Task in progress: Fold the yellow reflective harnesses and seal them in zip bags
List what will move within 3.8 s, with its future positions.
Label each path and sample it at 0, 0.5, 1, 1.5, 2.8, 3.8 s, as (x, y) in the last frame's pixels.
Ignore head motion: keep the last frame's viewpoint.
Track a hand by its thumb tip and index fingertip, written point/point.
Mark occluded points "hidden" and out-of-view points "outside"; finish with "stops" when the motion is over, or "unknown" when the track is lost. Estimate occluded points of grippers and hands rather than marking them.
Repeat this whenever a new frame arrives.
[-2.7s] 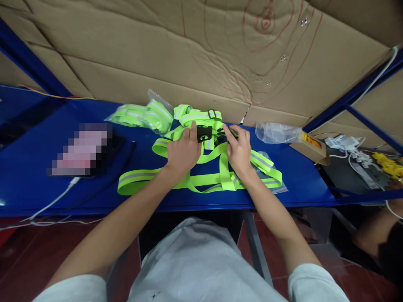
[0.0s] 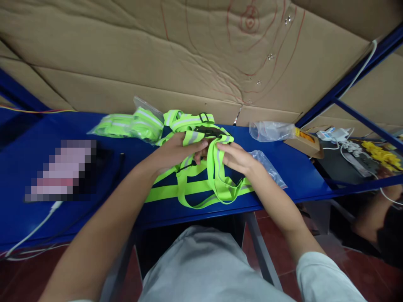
yellow reflective harness: (205, 168) (203, 162) (203, 162) (207, 163) (204, 160) (208, 164)
left hand: (209, 141)/(205, 149) (197, 131)/(198, 137) (199, 133)/(199, 137) (213, 137)/(210, 142) (214, 147)/(215, 138) (219, 158)/(216, 143)
right hand: (216, 142)/(209, 146) (230, 145)/(210, 144) (214, 145)/(208, 143) (218, 142)/(215, 139) (209, 145)/(213, 113) (196, 127)/(201, 135)

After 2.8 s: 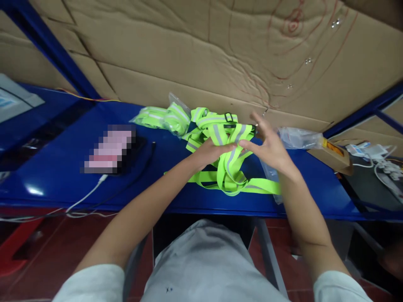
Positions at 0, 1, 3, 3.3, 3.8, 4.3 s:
yellow reflective harness: (228, 158) (232, 163) (244, 158) (241, 158) (231, 168) (229, 153)
left hand: (240, 147)/(240, 138) (244, 158)/(240, 143) (253, 162)/(260, 159) (249, 170)/(261, 164) (247, 153)/(253, 158) (240, 159)/(247, 154)
right hand: (236, 144)/(243, 114) (227, 126)/(228, 133) (252, 114)/(241, 117) (238, 125)/(236, 111) (230, 125)/(228, 139) (224, 123)/(225, 108)

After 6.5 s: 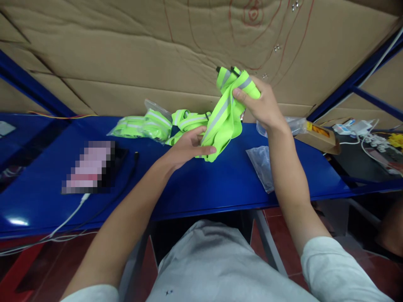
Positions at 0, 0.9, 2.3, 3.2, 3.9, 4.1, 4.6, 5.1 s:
yellow reflective harness: (227, 113) (220, 119) (219, 117) (211, 136) (217, 155) (214, 157) (217, 157) (221, 145)
left hand: (217, 149)/(216, 135) (215, 147)/(208, 118) (218, 143)/(195, 115) (223, 155)/(221, 146) (227, 167)/(229, 152) (229, 170)/(229, 157) (227, 170)/(229, 158) (232, 159)/(217, 149)

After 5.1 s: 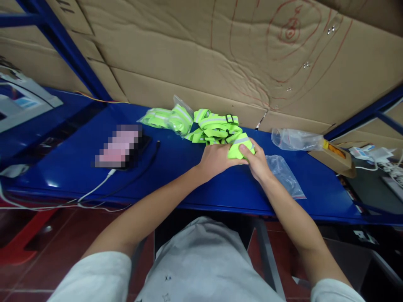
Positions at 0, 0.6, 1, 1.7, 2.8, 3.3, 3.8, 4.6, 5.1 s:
yellow reflective harness: (238, 148) (238, 142) (241, 144) (239, 148) (239, 144) (231, 137) (240, 155) (239, 162) (235, 158)
clear zip bag: (285, 176) (285, 176) (285, 176) (285, 176) (285, 176) (278, 174) (253, 134) (249, 135) (250, 129)
left hand: (246, 162)/(232, 151) (234, 140)/(223, 131) (240, 142)/(243, 137) (242, 153)/(240, 143) (240, 145)/(240, 141) (231, 133)/(234, 130) (242, 155)/(244, 148) (243, 163)/(230, 145) (242, 156)/(234, 147)
right hand: (240, 145)/(238, 141) (248, 140)/(240, 135) (242, 146)/(245, 139) (241, 149)/(234, 141) (234, 151)/(237, 137) (288, 195)/(278, 183) (249, 146)/(249, 146) (252, 148)/(245, 144) (251, 151)/(242, 145)

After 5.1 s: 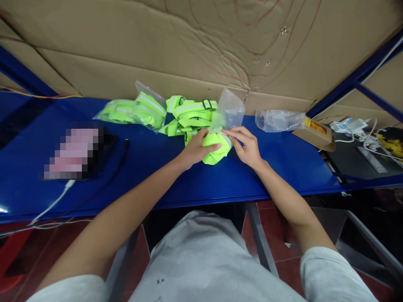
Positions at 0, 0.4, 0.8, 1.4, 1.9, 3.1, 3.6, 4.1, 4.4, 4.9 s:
yellow reflective harness: (217, 147) (212, 135) (217, 140) (214, 139) (219, 139) (214, 130) (220, 124) (217, 153) (216, 159) (207, 160)
clear zip bag: (228, 112) (226, 99) (221, 112) (205, 125) (209, 123) (213, 120) (215, 118) (217, 156) (216, 159) (208, 158)
left hand: (223, 145)/(215, 135) (215, 134)/(203, 130) (216, 140)/(204, 136) (217, 134)/(212, 125) (223, 140)/(224, 134) (221, 141)/(220, 137) (219, 150)/(221, 131) (211, 129)/(215, 127) (211, 137)/(206, 139) (208, 138)/(206, 133)
right hand: (232, 137)/(222, 132) (226, 144)/(218, 137) (223, 142)/(230, 123) (220, 151)/(222, 141) (223, 139)/(226, 139) (225, 136)/(219, 145) (231, 130)/(226, 129) (230, 135)/(228, 135) (228, 136)/(224, 143) (218, 151)/(211, 143)

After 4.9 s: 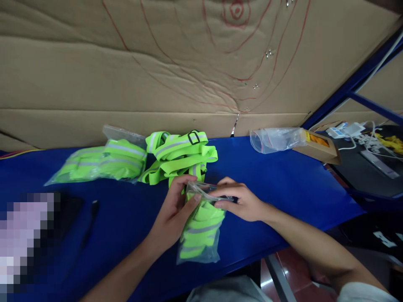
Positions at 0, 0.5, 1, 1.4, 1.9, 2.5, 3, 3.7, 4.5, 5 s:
yellow reflective harness: (201, 228) (201, 224) (200, 219) (198, 222) (204, 225) (209, 216) (204, 223) (202, 221) (202, 223) (205, 228)
clear zip bag: (201, 224) (201, 218) (200, 214) (198, 219) (204, 219) (208, 212) (204, 218) (202, 216) (202, 218) (205, 222)
left hand: (200, 194)/(196, 183) (203, 189)/(206, 185) (201, 191)/(205, 184) (203, 193)/(201, 179) (201, 196)/(199, 181) (193, 186)/(188, 175) (190, 181)/(197, 174) (192, 181)/(202, 181) (193, 182)/(206, 186) (201, 185)/(211, 190)
right hand: (215, 207)/(204, 197) (216, 202)/(207, 191) (223, 199)/(223, 190) (225, 207)/(229, 204) (224, 196)/(221, 188) (229, 183)/(227, 174) (228, 199)/(218, 195) (227, 188)/(233, 191) (221, 187)/(227, 191) (220, 191)/(225, 193)

